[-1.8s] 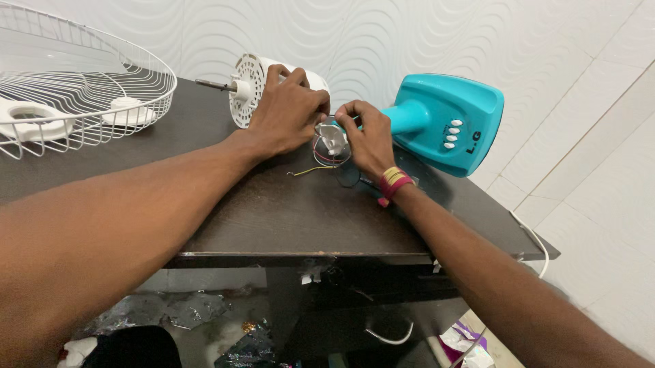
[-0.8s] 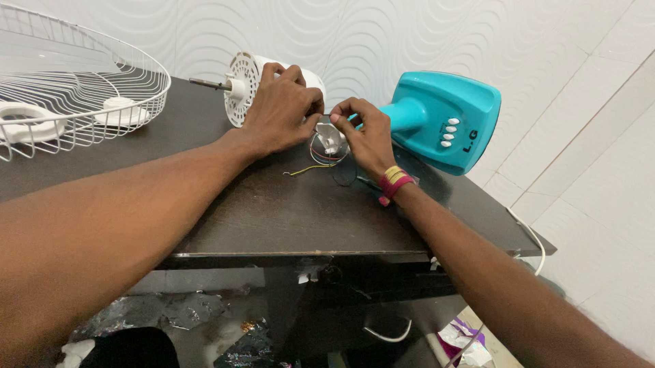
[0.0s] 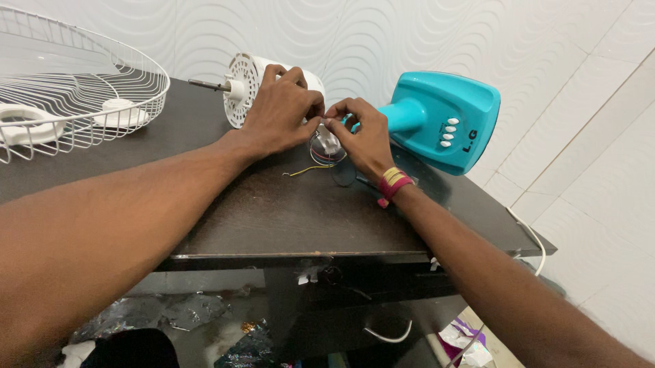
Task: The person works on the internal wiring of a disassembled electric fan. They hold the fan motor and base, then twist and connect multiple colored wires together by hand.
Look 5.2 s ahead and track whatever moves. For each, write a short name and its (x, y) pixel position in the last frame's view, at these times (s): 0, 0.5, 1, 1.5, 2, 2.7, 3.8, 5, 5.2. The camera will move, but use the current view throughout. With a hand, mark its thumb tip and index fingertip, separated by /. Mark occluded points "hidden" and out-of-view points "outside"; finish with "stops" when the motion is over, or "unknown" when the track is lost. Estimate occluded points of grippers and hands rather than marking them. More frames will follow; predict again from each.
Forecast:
left hand: (318, 120)/(313, 119) (320, 124)/(314, 122) (322, 118)/(318, 114) (322, 113)/(317, 111) (321, 105)/(315, 107) (323, 112)/(316, 111) (321, 113)/(318, 110) (322, 121)/(315, 119) (319, 125)/(315, 123)
right hand: (326, 122)/(331, 116) (328, 123)/(332, 120) (327, 120)/(331, 116) (327, 116)/(325, 117) (324, 122)/(325, 115) (329, 114)/(328, 116) (332, 119)/(335, 97) (333, 108)/(336, 124) (334, 106)/(337, 132)

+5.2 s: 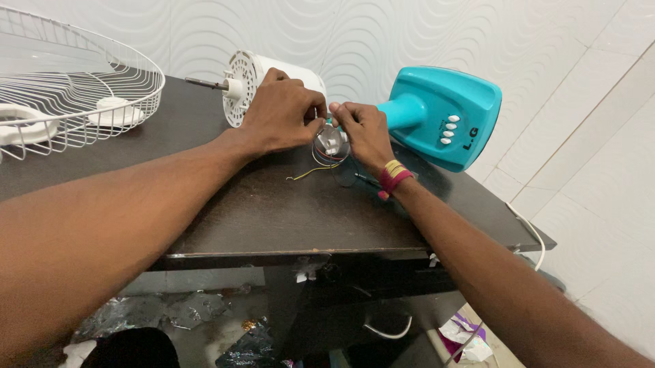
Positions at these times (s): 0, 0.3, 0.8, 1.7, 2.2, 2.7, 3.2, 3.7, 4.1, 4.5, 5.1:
left hand: (319, 123)/(316, 121) (324, 106)/(323, 103) (317, 95)/(312, 93) (320, 98)/(321, 96) (322, 103)/(321, 101) (321, 96)/(317, 94) (319, 92)/(317, 93) (316, 103)/(319, 107) (323, 103)/(322, 102) (318, 92)/(320, 102) (324, 101)/(323, 104)
right hand: (334, 104)/(337, 130) (356, 86)/(347, 131) (319, 167)/(331, 169) (355, 97)/(368, 97) (359, 100)/(362, 83) (353, 102)/(356, 74) (349, 103)/(368, 80) (351, 102)/(347, 92) (337, 108)/(333, 107) (335, 108)/(330, 110) (335, 108)/(329, 113)

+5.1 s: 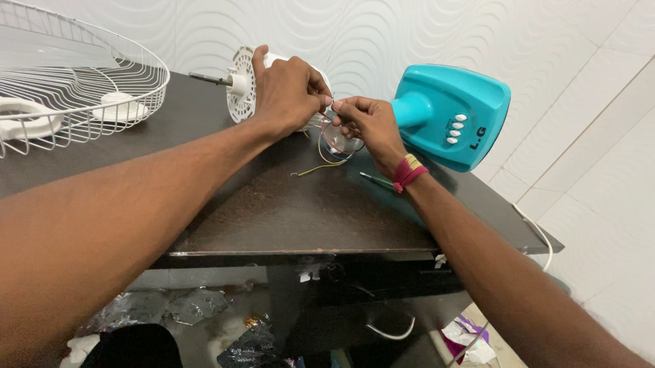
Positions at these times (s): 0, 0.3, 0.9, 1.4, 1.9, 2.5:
right hand: (339, 104)/(333, 109) (338, 102)/(332, 108) (339, 103)/(333, 108) (341, 103)/(348, 91) (335, 102)/(340, 102) (338, 106)/(337, 87)

